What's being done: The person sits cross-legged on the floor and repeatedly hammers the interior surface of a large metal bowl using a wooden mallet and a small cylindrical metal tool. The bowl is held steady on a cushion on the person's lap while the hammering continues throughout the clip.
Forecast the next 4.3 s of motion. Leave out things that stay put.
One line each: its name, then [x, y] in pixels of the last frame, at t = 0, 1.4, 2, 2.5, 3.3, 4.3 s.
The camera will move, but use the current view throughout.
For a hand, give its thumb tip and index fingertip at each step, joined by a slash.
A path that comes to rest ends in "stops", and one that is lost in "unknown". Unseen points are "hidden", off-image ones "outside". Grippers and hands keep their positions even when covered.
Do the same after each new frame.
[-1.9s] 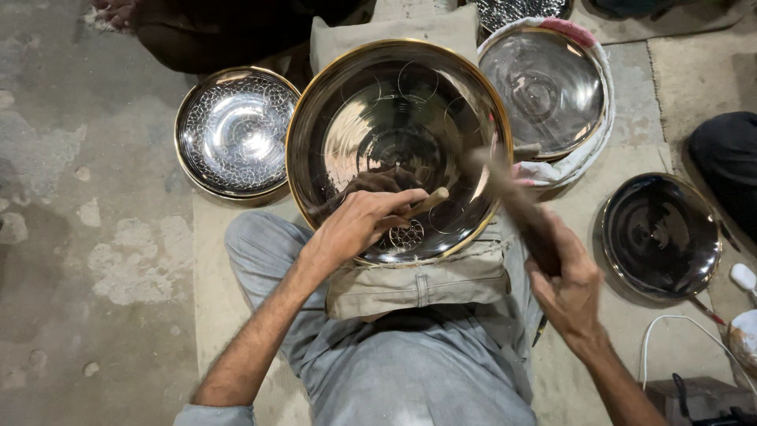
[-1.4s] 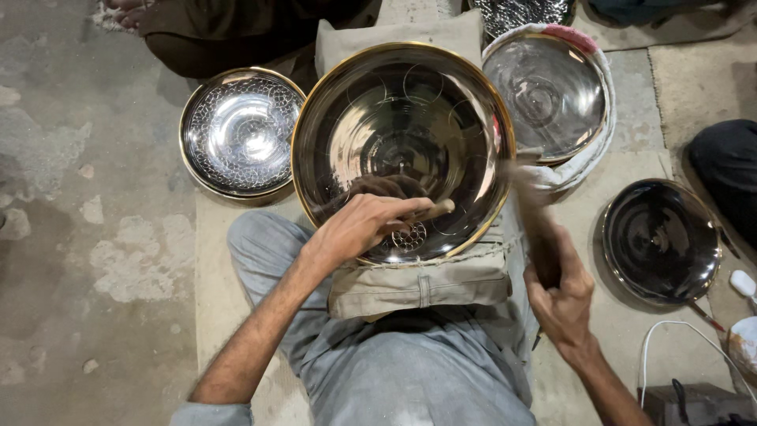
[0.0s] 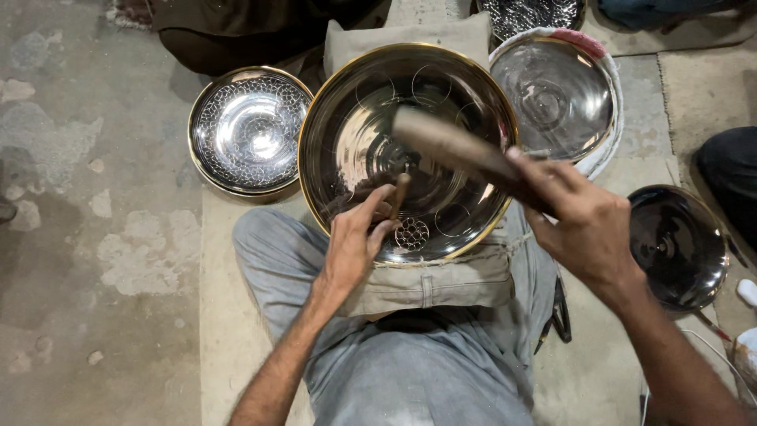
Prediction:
long wooden mallet stick: [497, 166] [505, 200] [504, 200] [504, 207] [547, 239] [495, 150]
small cylindrical metal punch: [399, 196] [414, 201] [421, 204] [423, 206] [436, 226] [395, 199]
left hand: [393, 222]/[389, 183] [406, 227]/[410, 186] [410, 229]/[417, 188] [410, 231]/[419, 189] [401, 240]/[435, 208] [398, 224]/[388, 187]
right hand: [528, 200]/[516, 151] [542, 232]/[514, 184] [544, 239]/[530, 188] [537, 239]/[533, 196] [532, 266]/[560, 223] [517, 196]/[506, 137]

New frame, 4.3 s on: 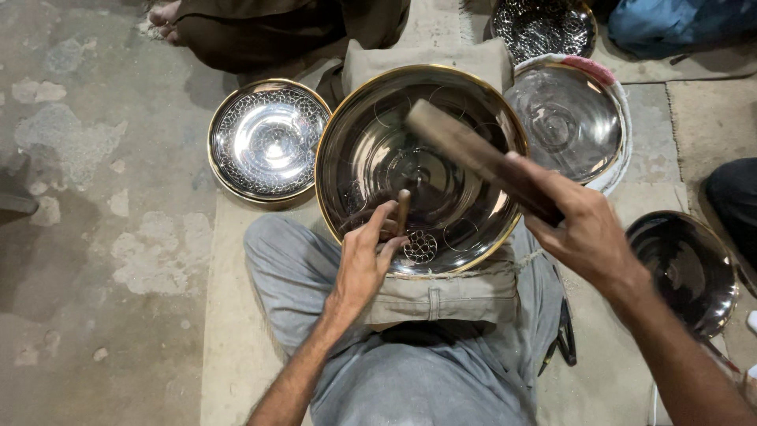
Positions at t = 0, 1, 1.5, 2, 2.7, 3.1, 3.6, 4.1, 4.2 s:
long wooden mallet stick: [503, 169] [505, 188] [504, 179] [498, 184] [538, 211] [538, 266] [541, 220] [495, 171] [495, 171]
small cylindrical metal punch: [402, 213] [405, 213] [408, 216] [409, 212] [430, 225] [440, 238] [425, 222] [398, 216] [396, 217]
left hand: [403, 238]/[396, 201] [410, 239]/[399, 202] [408, 241]/[402, 203] [410, 242]/[402, 204] [413, 250]/[425, 211] [412, 255]/[443, 226] [411, 247]/[419, 209] [398, 241]/[392, 204] [399, 241]/[391, 204]
right hand: [524, 216]/[515, 157] [532, 207]/[504, 166] [531, 225]/[523, 174] [526, 226]/[510, 176] [538, 258]/[558, 207] [538, 296]/[559, 251] [537, 265]/[560, 209] [530, 202]/[511, 156] [526, 203]/[497, 172]

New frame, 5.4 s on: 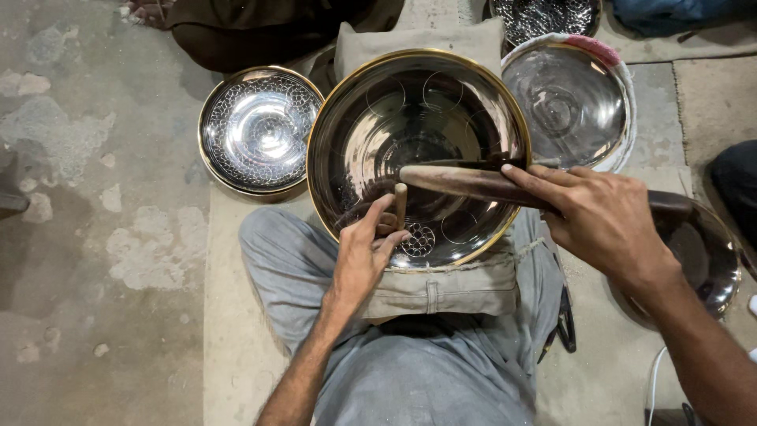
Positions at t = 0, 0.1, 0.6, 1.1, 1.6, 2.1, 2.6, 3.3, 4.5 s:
long wooden mallet stick: [520, 189] [513, 178] [512, 182] [514, 185] [509, 198] [540, 246] [533, 274] [520, 185] [523, 181]
small cylindrical metal punch: [401, 207] [400, 207] [400, 207] [405, 206] [419, 211] [439, 229] [425, 213] [403, 208] [386, 212]
left hand: [404, 231]/[394, 193] [403, 231]/[394, 192] [403, 231]/[394, 194] [409, 236]/[399, 195] [415, 240]/[411, 198] [419, 252]/[440, 213] [410, 240]/[421, 204] [405, 234]/[396, 198] [405, 235]/[379, 198]
right hand: [553, 206]/[510, 177] [539, 197]/[516, 163] [532, 202]/[506, 173] [537, 203]/[508, 174] [548, 226]/[526, 188] [550, 282]/[565, 240] [547, 315]/[558, 268] [546, 216]/[518, 178] [541, 187]/[493, 165]

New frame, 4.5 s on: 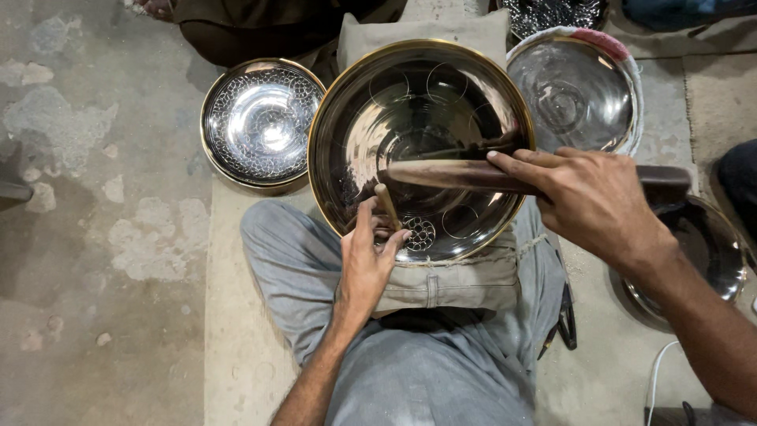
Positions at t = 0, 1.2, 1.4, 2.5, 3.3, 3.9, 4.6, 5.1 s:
long wooden mallet stick: [526, 178] [533, 177] [540, 187] [497, 145] [491, 140] [543, 107] [552, 183] [530, 188]
small cylindrical metal punch: [388, 207] [421, 206] [413, 203] [394, 209] [396, 212] [307, 192] [348, 163] [414, 201]
left hand: [406, 230]/[381, 193] [416, 237]/[413, 196] [415, 233]/[409, 195] [408, 233]/[391, 196] [414, 232]/[393, 202] [339, 184]/[295, 173] [368, 178]/[332, 140] [413, 232]/[408, 188]
right hand: [544, 184]/[496, 161] [545, 202]/[528, 164] [559, 202]/[522, 174] [523, 174]/[497, 125] [519, 165]/[494, 123] [543, 153]/[570, 125] [523, 216]/[546, 185] [496, 257]/[513, 222]

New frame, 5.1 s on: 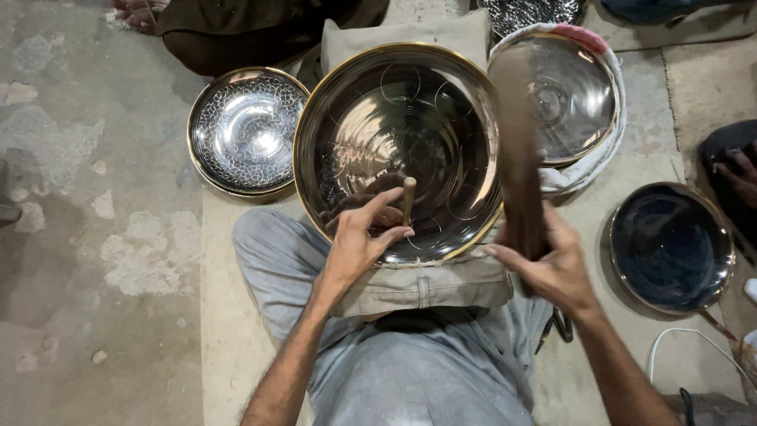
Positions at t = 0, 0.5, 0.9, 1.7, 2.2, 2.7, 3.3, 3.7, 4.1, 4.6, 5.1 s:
long wooden mallet stick: [522, 183] [502, 194] [514, 179] [513, 207] [517, 198] [512, 169] [513, 162] [520, 168] [495, 150] [480, 139] [486, 142]
small cylindrical metal punch: [408, 202] [415, 206] [419, 206] [431, 212] [421, 206] [400, 205] [396, 204] [403, 204] [398, 206] [395, 205] [403, 205]
left hand: [409, 233]/[401, 190] [411, 234]/[410, 192] [412, 233]/[413, 193] [417, 237]/[425, 198] [415, 236]/[414, 196] [404, 230]/[391, 194] [410, 225]/[390, 186] [406, 226]/[395, 191] [399, 230]/[390, 194] [404, 228]/[390, 195] [408, 231]/[398, 195]
right hand: [492, 254]/[507, 218] [530, 230]/[525, 178] [535, 226]/[531, 165] [538, 234]/[524, 188] [547, 223]/[525, 179] [523, 185]/[488, 157] [520, 181]/[487, 147] [529, 196]/[496, 154] [521, 170]/[497, 131] [517, 169]/[483, 118] [520, 179]/[498, 122]

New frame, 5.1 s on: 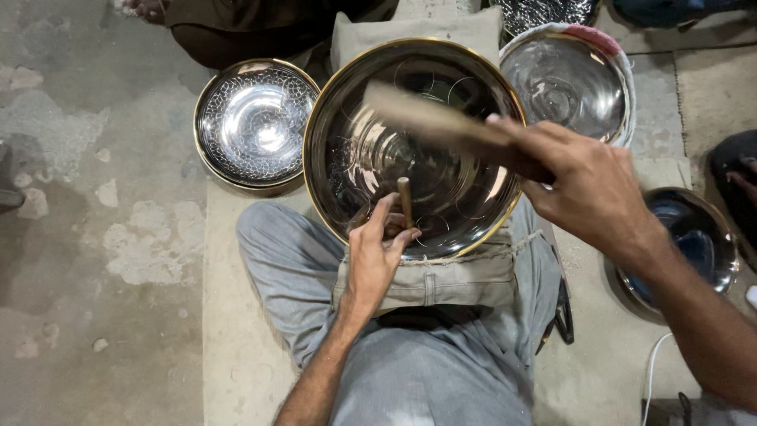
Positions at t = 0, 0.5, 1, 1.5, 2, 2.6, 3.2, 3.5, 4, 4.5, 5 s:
long wooden mallet stick: [491, 142] [515, 174] [529, 202] [569, 258] [553, 230] [527, 158] [531, 273] [549, 296] [559, 281] [536, 243] [510, 186]
small cylindrical metal punch: [406, 202] [410, 203] [435, 210] [446, 229] [406, 193] [438, 212] [453, 246] [454, 254] [452, 237] [431, 204] [401, 203]
left hand: [410, 229]/[401, 192] [412, 230]/[406, 192] [425, 238]/[429, 197] [425, 250]/[448, 215] [403, 222]/[404, 180] [424, 240]/[436, 200] [423, 254]/[461, 234] [425, 257]/[457, 240] [420, 246]/[453, 222] [422, 234]/[430, 199] [416, 229]/[398, 191]
right hand: [524, 180]/[504, 121] [552, 200]/[511, 159] [547, 243]/[549, 187] [543, 278]/[580, 238] [520, 245]/[541, 222] [509, 204]/[537, 166] [535, 308]/[554, 275] [533, 308]/[559, 286] [526, 301]/[545, 279] [545, 283]/[559, 236] [539, 222]/[525, 167]

